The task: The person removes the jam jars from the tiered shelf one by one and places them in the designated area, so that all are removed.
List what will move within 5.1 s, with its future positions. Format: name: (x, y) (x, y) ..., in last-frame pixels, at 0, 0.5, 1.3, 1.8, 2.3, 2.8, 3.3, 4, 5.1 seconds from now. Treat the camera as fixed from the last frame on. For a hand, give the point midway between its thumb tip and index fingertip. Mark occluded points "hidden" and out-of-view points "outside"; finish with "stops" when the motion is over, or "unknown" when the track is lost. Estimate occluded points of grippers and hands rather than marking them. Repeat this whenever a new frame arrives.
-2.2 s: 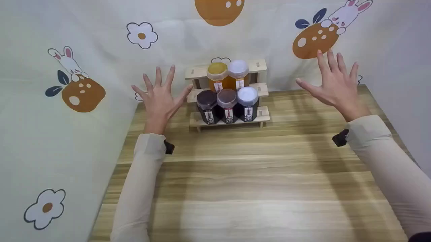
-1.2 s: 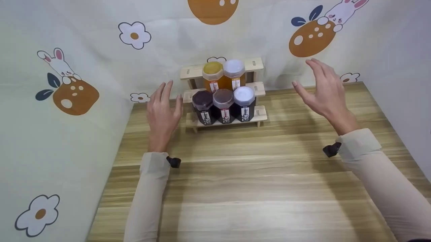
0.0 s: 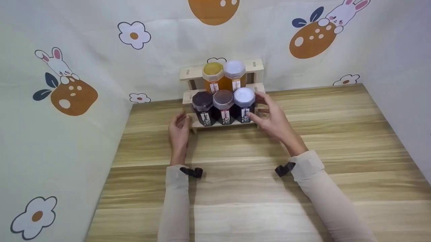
dark jam jar with white lid: (244, 105) (244, 105) (249, 106) (264, 105) (280, 102) (281, 106) (279, 99) (276, 88) (273, 87)
right hand: (249, 105) (244, 107) (247, 110) (262, 110) (278, 106) (280, 111) (278, 104) (275, 95) (270, 91)

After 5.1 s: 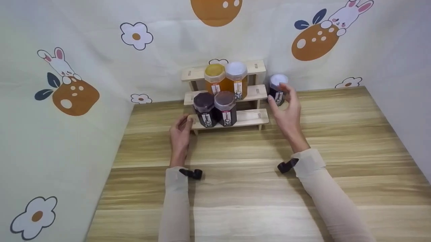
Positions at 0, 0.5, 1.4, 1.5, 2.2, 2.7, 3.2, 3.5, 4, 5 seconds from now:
dark red jam jar with brownish lid: (226, 109) (226, 109) (226, 109) (226, 109) (231, 110) (247, 107) (269, 104) (276, 102) (296, 98) (298, 91)
right hand: (272, 93) (250, 103) (225, 113) (225, 113) (230, 115) (245, 113) (267, 109) (275, 107) (294, 103) (296, 99)

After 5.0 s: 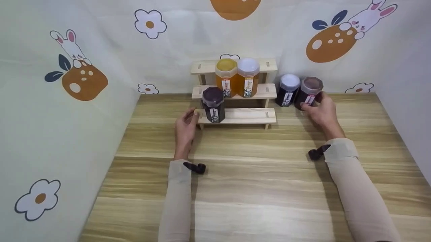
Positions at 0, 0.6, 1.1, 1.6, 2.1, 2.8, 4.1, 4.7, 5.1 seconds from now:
dark purple jam jar with dark lid: (214, 105) (214, 105) (214, 105) (214, 105) (214, 105) (214, 104) (254, 107) (288, 103) (304, 105)
right hand: (305, 101) (304, 97) (305, 88) (272, 93) (231, 108) (214, 109) (251, 111) (286, 109) (301, 110)

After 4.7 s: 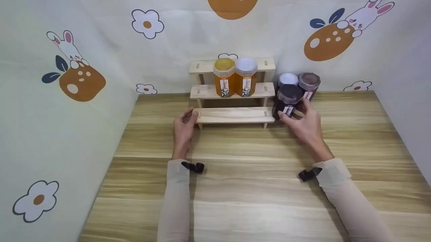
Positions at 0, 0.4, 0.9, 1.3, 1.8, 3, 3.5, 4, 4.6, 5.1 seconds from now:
dark purple jam jar with dark lid: (287, 102) (302, 103) (316, 104) (321, 102) (329, 95) (328, 89) stops
right hand: (284, 107) (300, 108) (314, 108) (319, 107) (325, 101) (325, 94) (327, 75) (276, 80) (245, 82) (246, 81)

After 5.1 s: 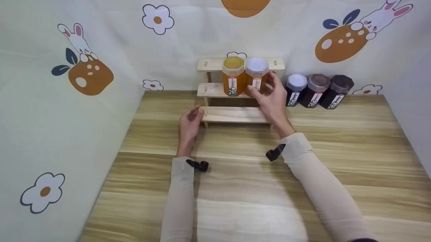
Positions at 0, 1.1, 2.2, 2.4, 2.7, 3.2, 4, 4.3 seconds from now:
orange jam jar with white lid: (256, 77) (293, 88) (297, 108) stops
right hand: (255, 81) (292, 92) (296, 111) (295, 111) (295, 110) (295, 109) (284, 89) (258, 88)

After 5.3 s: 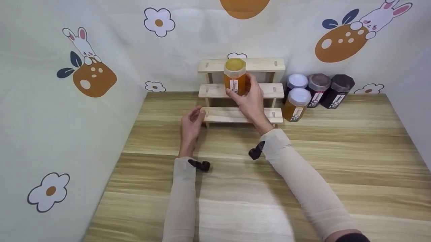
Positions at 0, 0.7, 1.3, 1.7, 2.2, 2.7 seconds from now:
orange jam jar with yellow lid: (235, 77) (257, 79) (306, 79) (333, 81) (332, 93) (321, 107)
right hand: (232, 83) (254, 86) (303, 83) (327, 86) (328, 97) (319, 110)

